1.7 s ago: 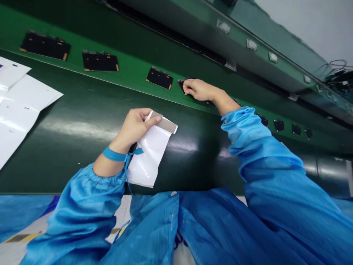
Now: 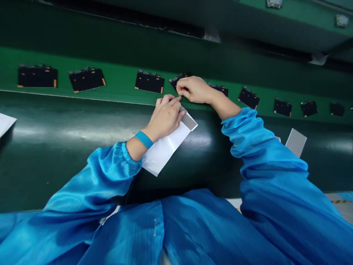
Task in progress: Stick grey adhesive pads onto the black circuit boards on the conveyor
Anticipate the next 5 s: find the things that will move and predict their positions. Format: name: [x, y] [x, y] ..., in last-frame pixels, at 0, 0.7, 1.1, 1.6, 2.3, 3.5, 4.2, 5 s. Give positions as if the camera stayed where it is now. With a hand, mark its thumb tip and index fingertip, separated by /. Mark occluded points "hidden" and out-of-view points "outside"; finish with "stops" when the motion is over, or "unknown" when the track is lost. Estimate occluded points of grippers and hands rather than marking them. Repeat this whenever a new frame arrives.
white backing sheet with grey adhesive pads: [168, 142] [178, 138] [170, 147] [145, 152] [146, 152] [149, 154] [151, 160] [154, 157]
left hand: [183, 113]/[183, 112] [197, 113]/[196, 111] [184, 113]/[179, 117] [134, 117]/[137, 123] [136, 117]/[135, 126] [145, 122]/[141, 129] [150, 125]/[145, 136] [149, 124]/[147, 132]
right hand: [179, 94]/[179, 96] [186, 91]/[191, 92] [192, 79]/[198, 82] [168, 91]/[170, 92] [187, 95]/[184, 93] [149, 118]/[151, 119] [152, 121]/[146, 118] [179, 101]/[178, 93]

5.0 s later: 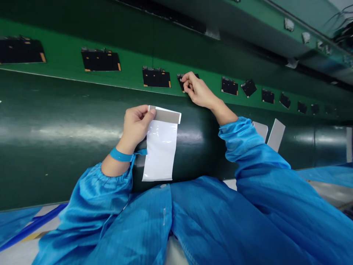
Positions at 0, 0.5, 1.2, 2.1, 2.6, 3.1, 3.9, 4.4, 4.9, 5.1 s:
right hand: [182, 92]/[180, 84] [189, 93]/[186, 84] [188, 87]/[192, 76] [183, 93]/[184, 94] [181, 90]/[188, 89] [161, 109]/[160, 114] [172, 83]/[170, 76] [180, 86]/[174, 77] [183, 85]/[184, 81] [188, 87]/[187, 81]

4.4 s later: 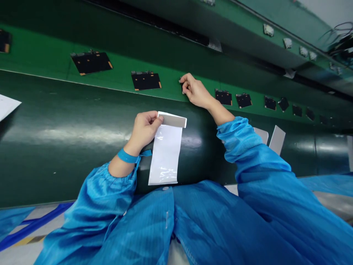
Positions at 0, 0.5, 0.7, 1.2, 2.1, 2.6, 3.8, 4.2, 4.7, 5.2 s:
white backing sheet with grey adhesive pads: [167, 149] [167, 148] [167, 148] [166, 148] [167, 148] hidden [156, 149] stops
right hand: [184, 92]/[179, 83] [187, 91]/[188, 87] [191, 94]/[191, 88] [184, 89]/[189, 80] [175, 97]/[177, 97] [175, 94]/[185, 93] [179, 109]/[182, 112] [175, 115]/[176, 112] [176, 89]/[176, 84] [182, 92]/[181, 86]

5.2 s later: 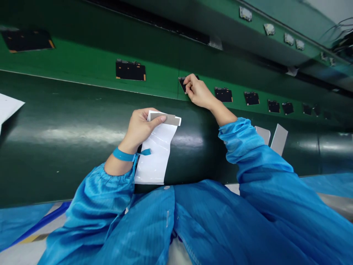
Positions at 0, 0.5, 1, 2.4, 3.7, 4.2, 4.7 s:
right hand: [182, 91]/[182, 85] [187, 93]/[188, 86] [156, 79]/[165, 77] [163, 88]/[167, 88] [172, 113]/[173, 111] [147, 81]/[154, 73] [133, 76]/[135, 68]

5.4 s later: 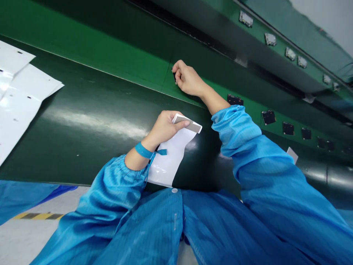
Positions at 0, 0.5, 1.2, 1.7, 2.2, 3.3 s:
white backing sheet with grey adhesive pads: [172, 149] [173, 149] [172, 149] [172, 148] [172, 147] [133, 122]
left hand: [191, 124]/[187, 124] [190, 123]/[185, 124] [186, 120]/[182, 113] [187, 120]/[183, 120] [187, 120]/[182, 120] [123, 74]/[126, 84]
right hand: [170, 81]/[173, 74] [179, 84]/[182, 71] [190, 118]/[193, 103] [194, 119]/[196, 104] [199, 105]/[206, 91] [189, 110]/[196, 96]

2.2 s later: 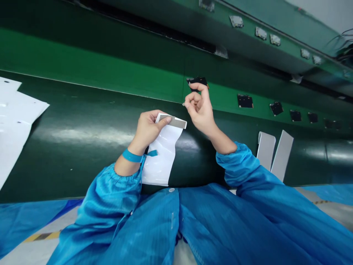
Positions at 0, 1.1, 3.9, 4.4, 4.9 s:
white backing sheet with grey adhesive pads: [162, 149] [120, 130] [166, 122] [156, 147] [162, 152]
left hand: [172, 119]/[169, 120] [101, 85]/[106, 94] [171, 96]/[168, 95] [179, 113]/[170, 120] [178, 117]/[170, 126]
right hand: [181, 103]/[186, 89] [176, 109]/[180, 94] [182, 99]/[189, 90] [183, 95]/[190, 86] [177, 95]/[174, 83]

